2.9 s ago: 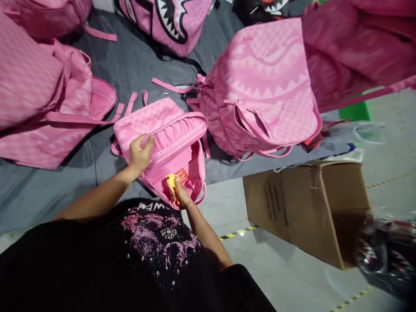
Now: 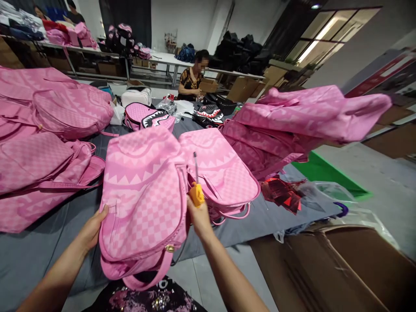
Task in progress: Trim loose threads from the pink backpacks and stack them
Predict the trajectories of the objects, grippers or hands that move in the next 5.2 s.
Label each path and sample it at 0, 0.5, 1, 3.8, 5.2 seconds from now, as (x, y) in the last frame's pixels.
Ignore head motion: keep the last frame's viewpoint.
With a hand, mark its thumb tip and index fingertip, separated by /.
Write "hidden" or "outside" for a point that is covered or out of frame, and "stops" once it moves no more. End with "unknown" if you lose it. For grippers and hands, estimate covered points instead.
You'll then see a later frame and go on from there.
yellow air blow gun: (196, 193) (172, 200) (147, 207) (175, 238) (155, 226)
pink shark-pattern backpack: (144, 204) (180, 177) (214, 152) stops
pink shark-pattern backpack: (42, 178) (42, 178) (42, 178) (136, 218) (126, 207)

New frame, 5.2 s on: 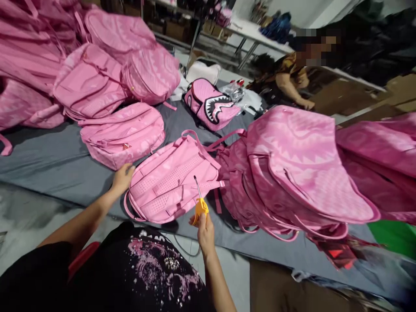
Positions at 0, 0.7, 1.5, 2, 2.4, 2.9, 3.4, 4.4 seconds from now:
yellow air blow gun: (201, 209) (202, 175) (186, 198) (213, 232) (196, 243) (175, 255) (160, 225) (176, 233)
left hand: (138, 172)/(137, 169) (142, 177)/(147, 184) (156, 197)/(160, 185) (172, 212)/(177, 199) (173, 208)/(176, 198) (143, 179)/(144, 179) (149, 174)/(154, 182) (147, 171)/(158, 182)
right hand: (203, 215)/(195, 215) (196, 177)/(197, 185) (188, 189)/(194, 198) (220, 221)/(226, 240) unknown

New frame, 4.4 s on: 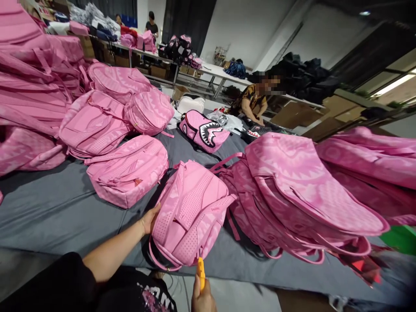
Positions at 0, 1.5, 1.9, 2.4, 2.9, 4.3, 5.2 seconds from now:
yellow air blow gun: (202, 272) (179, 302) (165, 295) outside outside hidden (219, 309)
pink shark-pattern backpack: (190, 214) (191, 207) (189, 208) (191, 211) (191, 212) (203, 222) (188, 214)
left hand: (162, 203)/(174, 213) (170, 207)/(178, 212) (167, 256)/(175, 229) (188, 250)/(193, 247) (187, 262)/(188, 266) (212, 225)/(201, 221) (198, 198)/(188, 204)
right hand: (198, 274)/(198, 278) (174, 304)/outside (164, 299)/(164, 307) outside outside (175, 241)/(179, 251) (219, 302)/outside

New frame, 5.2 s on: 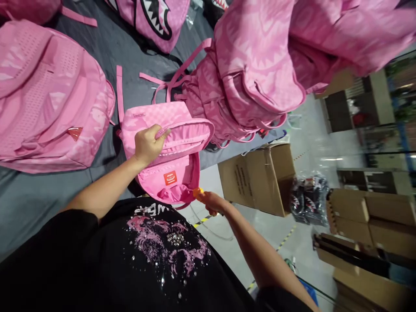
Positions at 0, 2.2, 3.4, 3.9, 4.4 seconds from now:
yellow air blow gun: (198, 193) (197, 166) hidden (195, 165) (206, 167)
pink shark-pattern backpack: (164, 152) (163, 129) (177, 141) (175, 138) (171, 152)
left hand: (171, 130)/(159, 140) (176, 126)/(166, 129) (192, 183)/(194, 182) (170, 187)/(168, 188) (174, 188)/(173, 191)
right hand: (198, 191)/(201, 198) (195, 168)/(197, 171) unknown

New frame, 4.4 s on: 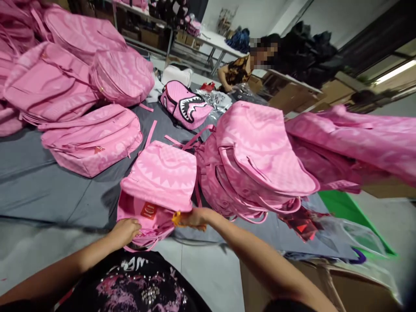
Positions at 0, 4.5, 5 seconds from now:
yellow air blow gun: (179, 218) (123, 153) (107, 149)
pink shark-pattern backpack: (157, 191) (168, 126) (168, 126)
pink shark-pattern backpack: (93, 140) (102, 166) (98, 167)
left hand: (140, 230)/(139, 234) (71, 176)/(83, 183) (95, 183)/(90, 176)
right hand: (175, 227)/(187, 225) (115, 165)/(127, 172) (101, 156)/(116, 161)

